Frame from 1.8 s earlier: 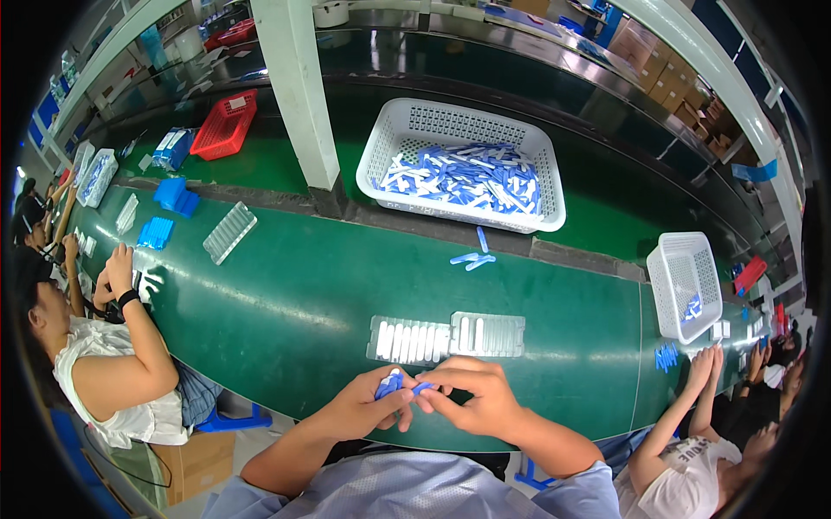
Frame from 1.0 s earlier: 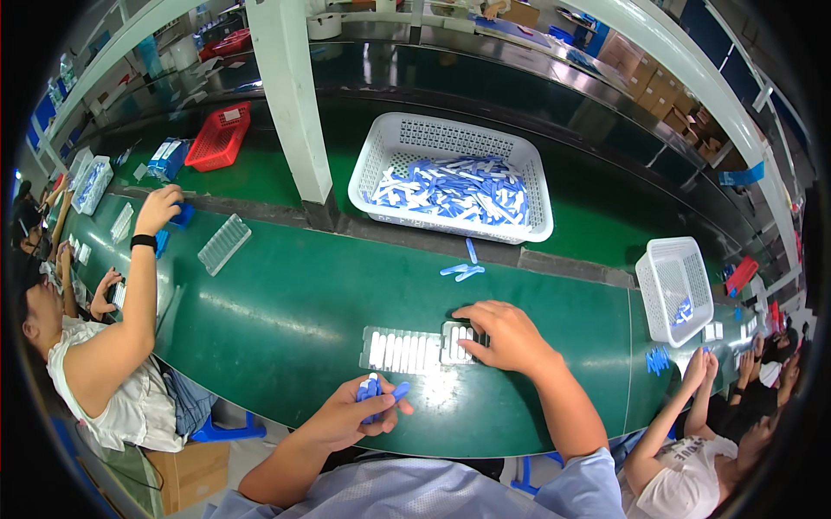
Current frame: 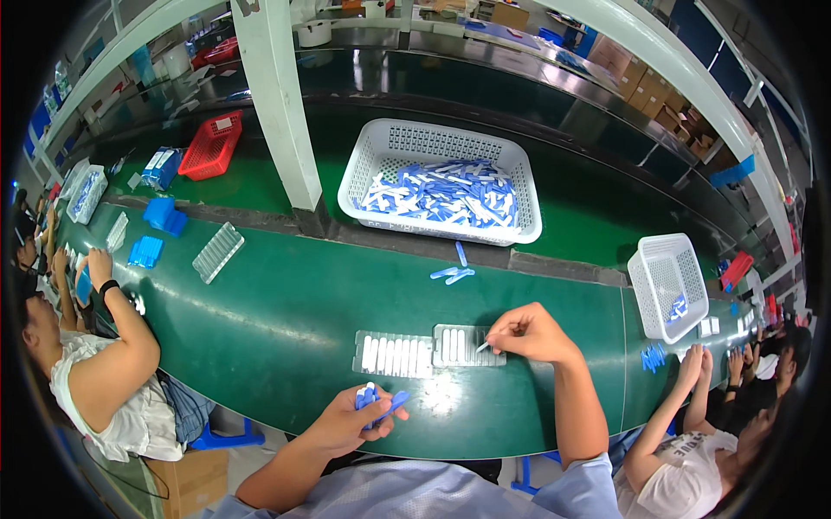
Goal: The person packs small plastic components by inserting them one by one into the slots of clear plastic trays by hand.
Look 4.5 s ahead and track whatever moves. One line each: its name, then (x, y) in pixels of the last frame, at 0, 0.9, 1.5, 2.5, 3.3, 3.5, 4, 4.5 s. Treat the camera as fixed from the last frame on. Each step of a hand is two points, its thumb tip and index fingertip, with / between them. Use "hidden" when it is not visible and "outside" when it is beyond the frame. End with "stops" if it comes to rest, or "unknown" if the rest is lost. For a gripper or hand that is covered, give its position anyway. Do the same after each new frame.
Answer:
bunch of blue and white plastic pieces: (371, 401) (404, 400) (405, 402) (403, 394) (418, 395) (410, 393) (405, 391) (401, 389)
blue and white plastic piece: hidden (462, 361) (482, 353) (474, 347) stops
blue and white plastic piece: hidden hidden hidden (494, 328) (496, 330) (496, 330) (488, 353) (487, 342)
left hand: (385, 401)/(395, 405) (422, 399)/(436, 395) (419, 399)/(434, 397) (419, 392)/(435, 389) (434, 395)/(448, 396) (428, 391)/(441, 391) (417, 385)/(431, 387) (413, 380)/(427, 380)
right hand: (491, 337)/(487, 338) (475, 350)/(475, 351) (486, 347)/(490, 341) (509, 321)/(506, 332) (454, 390)/(451, 385) (503, 336)/(504, 332) (493, 378)/(484, 363) (499, 391)/(483, 356)

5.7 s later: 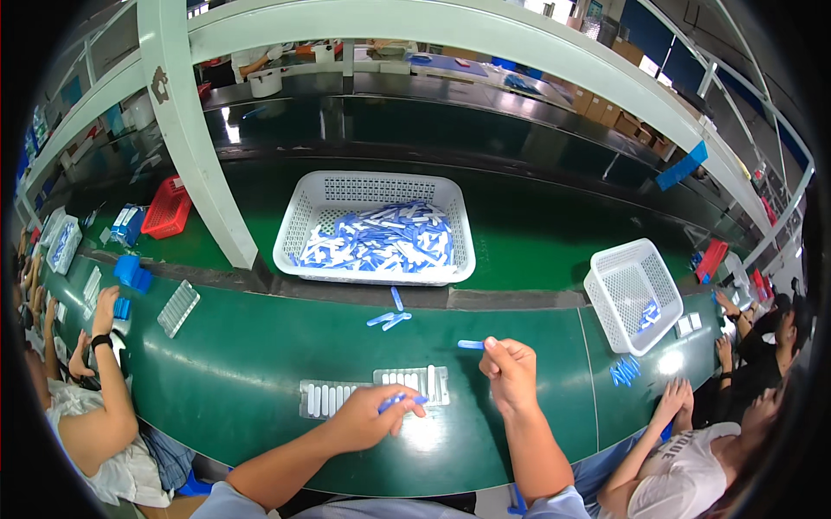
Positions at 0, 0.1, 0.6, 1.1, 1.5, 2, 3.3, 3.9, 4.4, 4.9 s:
bunch of blue and white plastic pieces: (395, 402) (411, 416) (424, 427) (381, 407) (382, 410) (383, 413) (383, 415) (383, 412) (347, 434) (278, 443)
blue and white plastic piece: (473, 344) (470, 346) (453, 369) hidden hidden hidden hidden hidden hidden hidden
blue and white plastic piece: hidden hidden hidden hidden (414, 401) (446, 364) (444, 383) (476, 347) (467, 354) (418, 371)
left hand: (413, 405)/(421, 404) (425, 416)/(432, 409) (413, 430)/(419, 420) (402, 410)/(411, 410) (405, 414)/(417, 412) (406, 418)/(417, 410) (407, 424)/(421, 421) (404, 421)/(413, 428) (364, 439)/(380, 434) (289, 455)/(291, 451)
right hand: (490, 340)/(493, 361) (489, 341)/(491, 360) (464, 359)/(465, 362) (426, 384)/(415, 368) (410, 409)/(410, 394) (466, 355)/(464, 368) (459, 374)/(458, 380) (493, 349)/(489, 358) (486, 349)/(487, 364) (435, 371)/(443, 386)

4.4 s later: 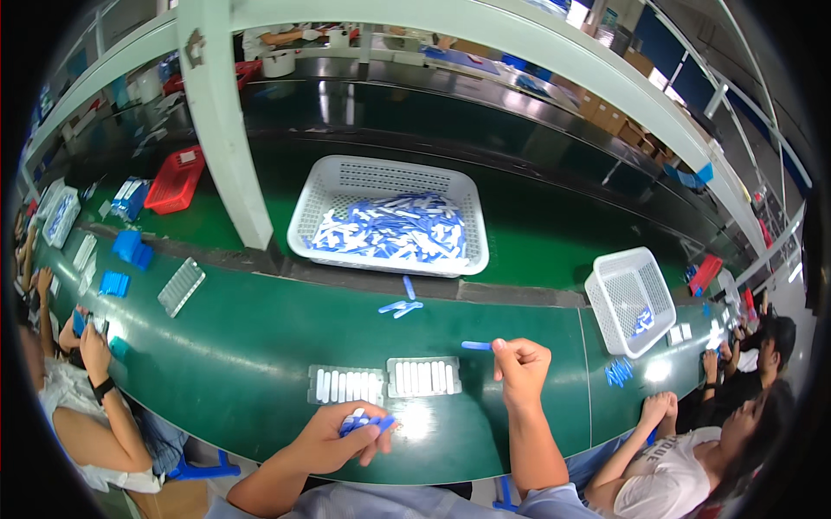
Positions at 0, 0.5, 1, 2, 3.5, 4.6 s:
clear slotted plastic tray: (347, 385) (347, 385) (347, 385) (347, 385) (344, 388) (151, 352)
clear slotted plastic tray: (423, 376) (423, 376) (423, 376) (423, 376) (423, 377) (359, 376)
bunch of blue and white plastic pieces: (360, 422) (284, 430) (317, 420) (335, 415) (338, 414) (208, 374)
blue and white plastic piece: (478, 345) (436, 359) (440, 345) hidden (464, 418) hidden
left hand: (377, 427)/(393, 421) (294, 443)/(296, 438) (330, 420)/(326, 399) (345, 417)/(341, 392) (351, 417)/(350, 392) (225, 372)/(197, 355)
right hand: (497, 340)/(497, 355) (453, 360)/(459, 374) (452, 350)/(453, 355) (472, 379)/(479, 377) (440, 437)/(463, 410) (382, 397)/(399, 372)

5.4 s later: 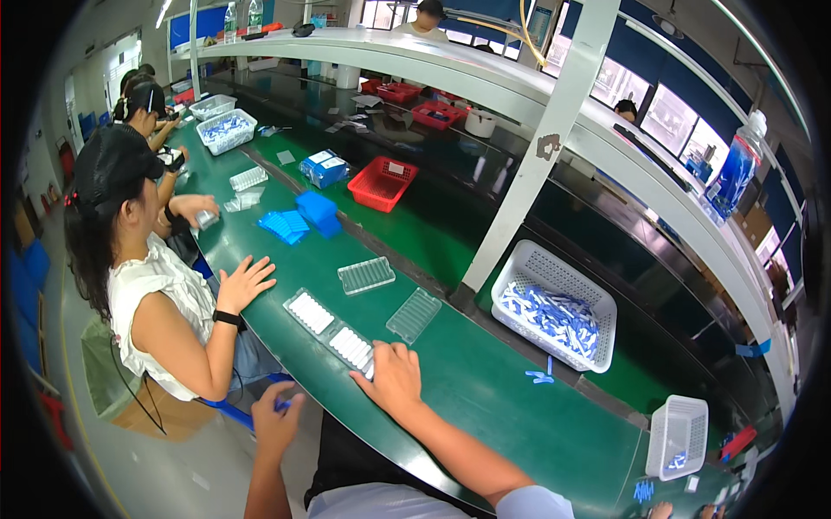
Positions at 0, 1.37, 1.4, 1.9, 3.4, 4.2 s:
clear slotted plastic tray: (366, 275) (374, 258) (376, 257) (454, 392) (500, 434) (501, 434)
bunch of blue and white plastic pieces: (282, 405) (355, 247) (355, 246) (425, 388) (471, 422) (455, 406)
blue and white plastic piece: hidden (613, 457) (617, 451) (620, 432) stops
left hand: (300, 396)/(292, 386) (366, 254)/(343, 255) (371, 254)/(347, 257) (447, 395)/(433, 399) (486, 443)/(489, 408) (475, 411)/(475, 396)
right hand: (359, 374)/(381, 349) (600, 451)/(620, 449) (608, 445)/(626, 445) (612, 427)/(628, 433) (610, 429)/(613, 435) (615, 430)/(617, 436)

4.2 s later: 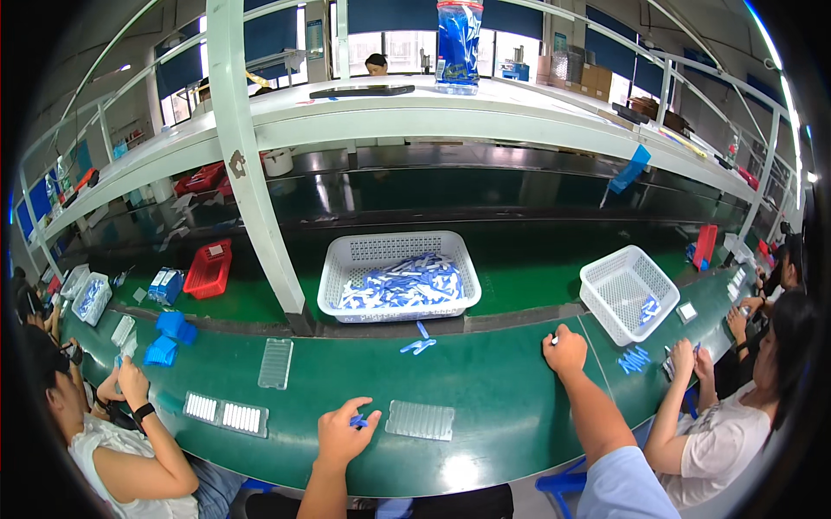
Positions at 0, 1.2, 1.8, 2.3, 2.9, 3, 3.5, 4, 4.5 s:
bunch of blue and white plastic pieces: (358, 422) (339, 394) (345, 397) (360, 397) (388, 423) (389, 423) (403, 428) (375, 408) (383, 419)
blue and white plastic piece: (554, 340) (556, 341) (559, 341) (515, 378) (430, 435) (437, 431) (438, 411) (422, 427) (416, 427)
left hand: (380, 415)/(369, 403) (364, 392)/(359, 382) (368, 394)/(365, 384) (371, 393)/(386, 386) (409, 443)/(395, 410) (411, 445)/(395, 409) (424, 450)/(404, 412) (387, 403)/(404, 399) (396, 423)/(413, 414)
right hand: (552, 337)/(560, 340) (554, 339)/(561, 341) (555, 339)/(563, 340) (470, 404)/(471, 399) (433, 426)/(440, 429) (438, 420)/(444, 426) (448, 409)/(447, 416) (424, 429)/(423, 424) (408, 409)/(406, 402)

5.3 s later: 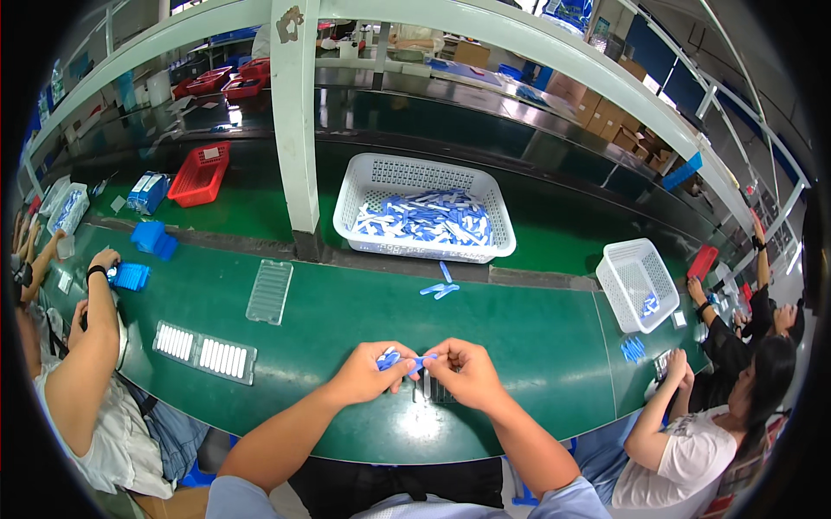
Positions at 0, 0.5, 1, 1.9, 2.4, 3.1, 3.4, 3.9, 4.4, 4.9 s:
bunch of blue and white plastic pieces: (388, 358) (387, 358) (380, 352) (384, 361) (409, 403) (388, 360) (392, 368) (378, 353) (386, 354) (392, 365)
blue and white plastic piece: (421, 362) (423, 357) (444, 358) hidden hidden hidden hidden hidden hidden hidden
blue and white plastic piece: hidden hidden (414, 348) (418, 359) (449, 377) hidden hidden hidden hidden hidden
blue and white plastic piece: hidden hidden hidden hidden hidden hidden (418, 363) (453, 335) (449, 359) (446, 379)
left hand: (415, 364)/(418, 362) (416, 366)/(416, 361) (410, 358)/(409, 355) (415, 371)/(415, 369) (424, 405)/(428, 395) (409, 367)/(427, 347) (413, 378)/(432, 362) (394, 347)/(403, 332) (400, 352)/(414, 349) (403, 363)/(420, 362)
right hand: (428, 361)/(427, 355) (441, 348)/(436, 351) (460, 352)/(455, 354) (429, 358)/(422, 356) (453, 374)/(452, 371) (432, 365)/(433, 348) (420, 370)/(419, 359) (470, 344)/(471, 332) (477, 374)/(474, 371) (451, 375)/(447, 354)

